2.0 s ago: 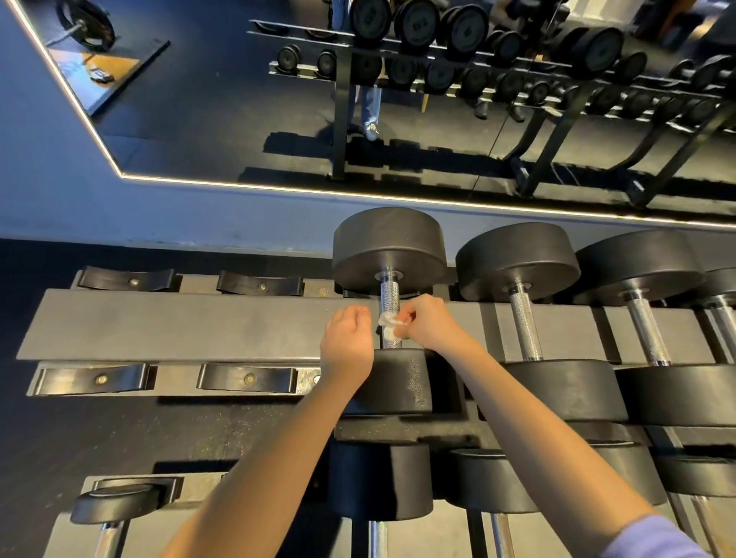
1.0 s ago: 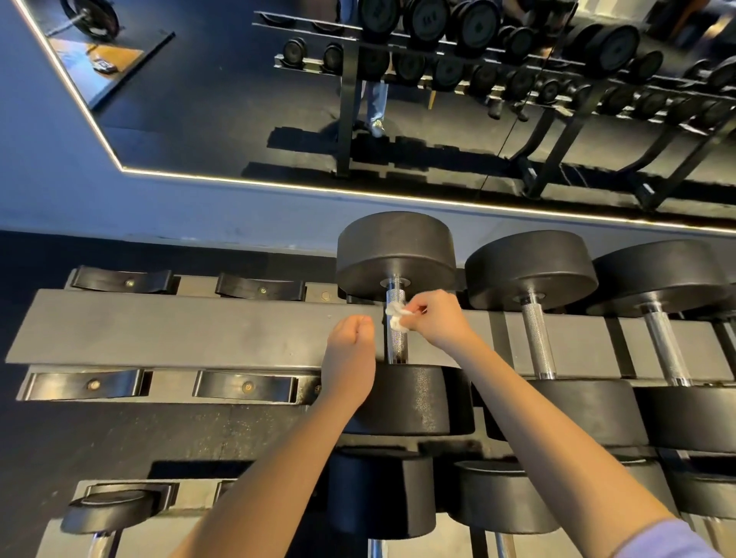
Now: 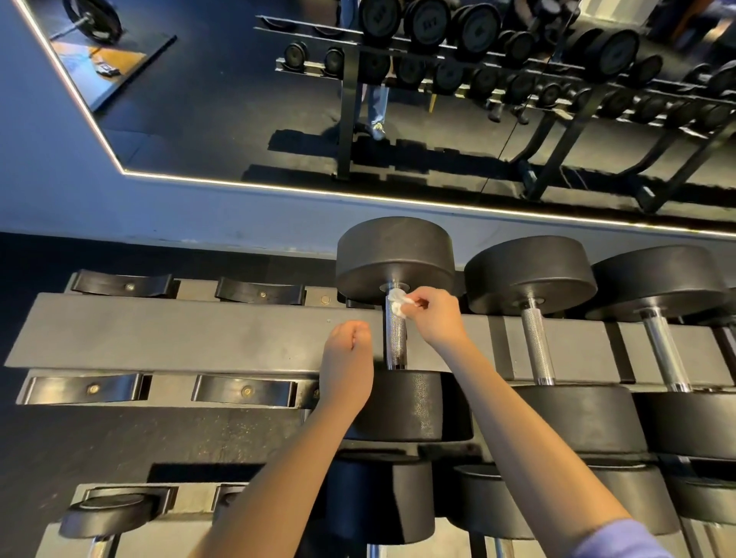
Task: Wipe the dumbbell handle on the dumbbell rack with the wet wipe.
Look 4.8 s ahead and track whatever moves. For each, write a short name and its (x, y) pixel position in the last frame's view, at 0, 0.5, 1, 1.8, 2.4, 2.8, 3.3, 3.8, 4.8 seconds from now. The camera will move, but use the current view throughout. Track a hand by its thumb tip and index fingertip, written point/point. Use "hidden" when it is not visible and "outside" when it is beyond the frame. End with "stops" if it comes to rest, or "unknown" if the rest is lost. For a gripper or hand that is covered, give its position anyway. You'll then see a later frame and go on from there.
white wet wipe: (398, 301) (392, 332) (393, 344) (391, 318) (393, 325) (395, 300) (396, 311) (386, 304) (395, 348)
left hand: (359, 323)/(371, 329) (362, 324)/(374, 328) (362, 324)/(374, 329) (364, 325)/(375, 325) (402, 330)/(402, 318) (395, 305)/(388, 304) (390, 312)/(386, 303) (379, 303)/(381, 297) (391, 344)/(382, 347)
right hand: (406, 307)/(401, 306) (398, 335)/(399, 334) (402, 345)/(402, 346) (402, 318)/(399, 319) (406, 325)/(402, 319) (414, 335)/(419, 323) (418, 333)/(412, 334) (427, 332)/(428, 325) (420, 341)/(432, 330)

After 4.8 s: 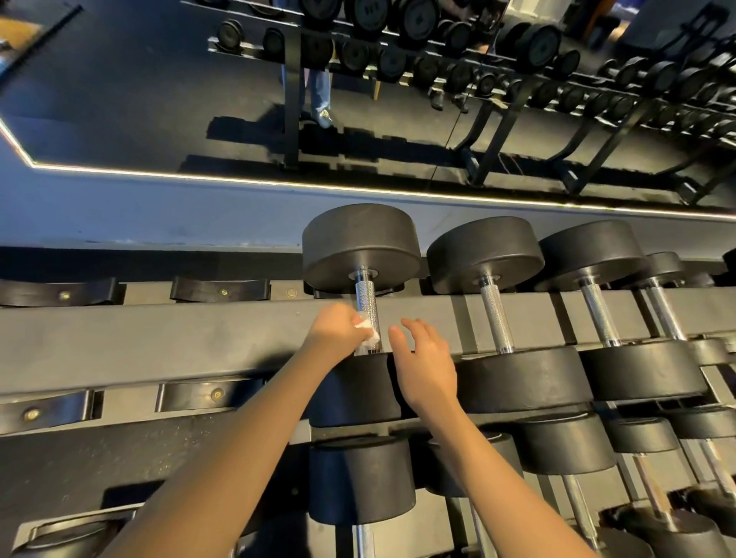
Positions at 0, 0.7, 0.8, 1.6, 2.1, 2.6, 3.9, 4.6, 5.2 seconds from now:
white wet wipe: (368, 334) (366, 332) (365, 340) (365, 314) (369, 319) (361, 311) (371, 293) (372, 292) (372, 312)
left hand: (365, 331)/(355, 335) (365, 332)/(358, 329) (365, 343)/(356, 338) (363, 309)/(365, 305) (364, 315)/(366, 318) (361, 311)/(361, 313) (342, 255)/(339, 220) stops
right hand: (395, 325)/(404, 313) (400, 322)/(410, 312) (399, 321)/(410, 313) (399, 324)/(407, 316) (400, 324)/(406, 316) (400, 324)/(405, 317) (377, 288)/(371, 296) (383, 286)/(376, 286) (381, 305)/(379, 313)

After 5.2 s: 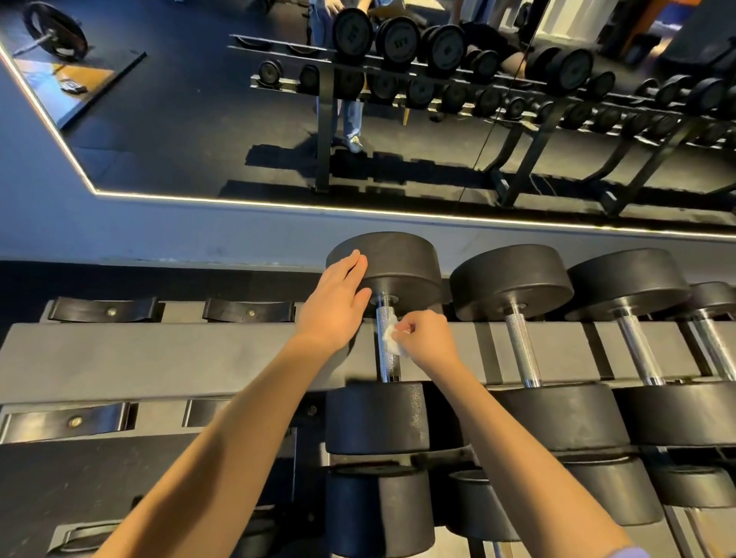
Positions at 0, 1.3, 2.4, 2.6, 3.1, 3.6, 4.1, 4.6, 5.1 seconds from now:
white wet wipe: (392, 338) (393, 343) (390, 340) (387, 326) (393, 339) (458, 340) (529, 349) (522, 351) (523, 336)
left hand: (365, 284)/(359, 247) (366, 283)/(359, 246) (368, 286)/(361, 246) (370, 286)/(361, 246) (371, 288)/(361, 247) (428, 336)/(422, 298) (476, 368)/(459, 330) (462, 378)/(457, 359) (504, 378)/(476, 335)
right hand: (401, 331)/(399, 339) (399, 339)/(398, 341) (393, 334)/(402, 345) (394, 324)/(398, 335) (397, 327)/(400, 339) (466, 338)/(464, 335) (541, 344)/(536, 341) (537, 345)/(530, 351) (529, 333)/(539, 346)

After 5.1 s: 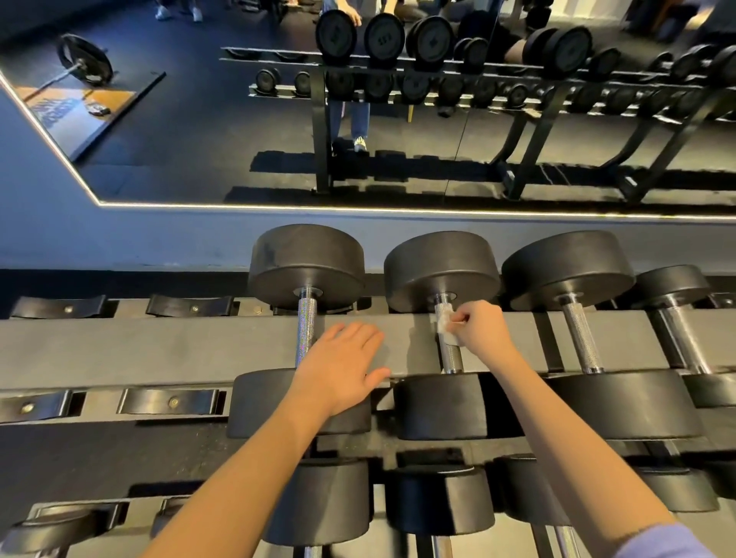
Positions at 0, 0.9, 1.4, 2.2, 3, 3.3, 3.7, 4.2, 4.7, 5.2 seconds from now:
white wet wipe: (446, 326) (444, 315) (447, 315) (444, 317) (444, 316) (445, 327) (449, 336) (446, 326) (452, 342) (452, 347)
left hand: (394, 365)/(386, 324) (385, 358)/(379, 321) (384, 350)/(375, 323) (382, 346)/(371, 323) (380, 345)/(367, 329) (383, 345)/(367, 328) (384, 349)/(373, 320) (380, 349)/(363, 329) (382, 347)/(367, 322) (384, 345)/(371, 319)
right hand: (455, 322)/(460, 335) (455, 312)/(452, 320) (450, 311)/(453, 317) (452, 315)/(451, 309) (451, 311)/(450, 316) (456, 324)/(461, 331) (459, 332)/(463, 336) (456, 320)/(458, 325) (460, 342)/(463, 347) (458, 341)/(463, 346)

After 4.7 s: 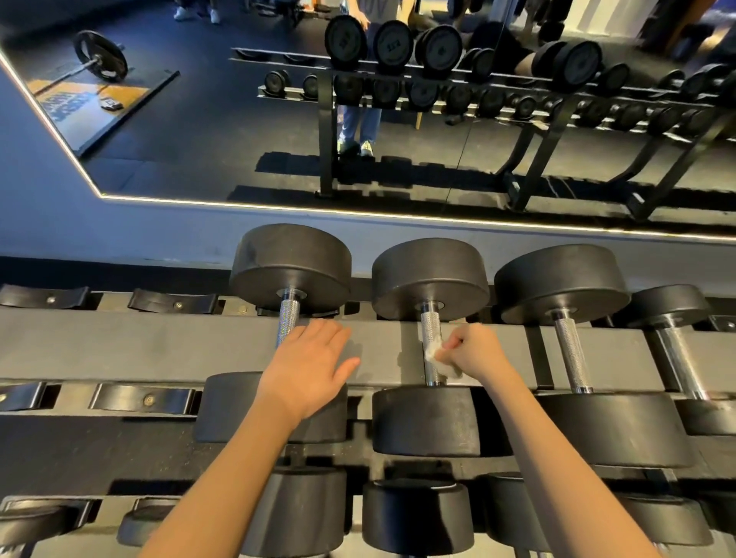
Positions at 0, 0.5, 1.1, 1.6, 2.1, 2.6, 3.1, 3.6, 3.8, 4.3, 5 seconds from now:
white wet wipe: (436, 353) (436, 358) (425, 315) (433, 344) (438, 361) (435, 357) (435, 336) (430, 327) (433, 335) (436, 346) (437, 363)
left hand: (358, 355)/(348, 327) (358, 353)/(351, 325) (362, 352)/(355, 321) (362, 355)/(356, 322) (360, 360)/(347, 343) (378, 351)/(384, 330) (439, 339)/(443, 326) (424, 323)/(424, 317) (428, 329)/(428, 320) (430, 344)/(429, 346) (422, 363)/(423, 366)
right hand: (444, 353)/(447, 358) (442, 352)/(447, 358) (437, 309)/(437, 307) (447, 342)/(443, 346) (448, 358)/(448, 359) (443, 354)/(443, 356) (445, 339)/(447, 326) (464, 348)/(457, 361) (462, 344)/(454, 363) (461, 345)/(456, 374) (468, 344)/(459, 354)

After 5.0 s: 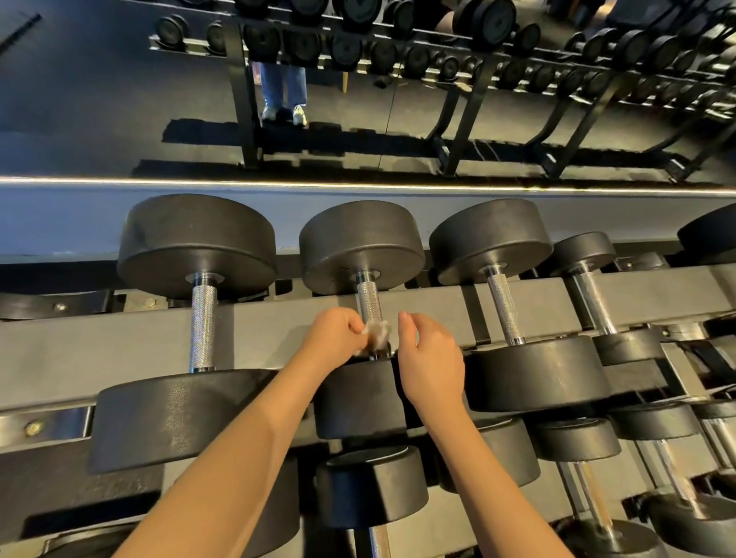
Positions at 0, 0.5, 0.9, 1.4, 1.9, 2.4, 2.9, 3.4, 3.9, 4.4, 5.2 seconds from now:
white wet wipe: (377, 335) (377, 317) (378, 298) (372, 290) (370, 308) (376, 319) (378, 310) (395, 314) (452, 442) outside (380, 550)
left hand: (362, 336)/(363, 340) (372, 305)/(373, 286) (349, 270)/(348, 226) (346, 265)/(348, 223) (346, 265)/(347, 223) (348, 266)/(347, 223) (351, 270)/(347, 226) (344, 328)/(338, 291) (351, 509)/(359, 468) (350, 547)/(357, 494) (347, 542)/(345, 498)
right hand: (405, 311)/(398, 323) (386, 310)/(380, 311) (386, 307)/(387, 312) (371, 286)/(382, 276) (378, 301)/(376, 306) (377, 308)/(380, 314) (377, 308)/(380, 312) (404, 307)/(402, 312) (455, 442)/(455, 434) outside (384, 548)/(384, 544)

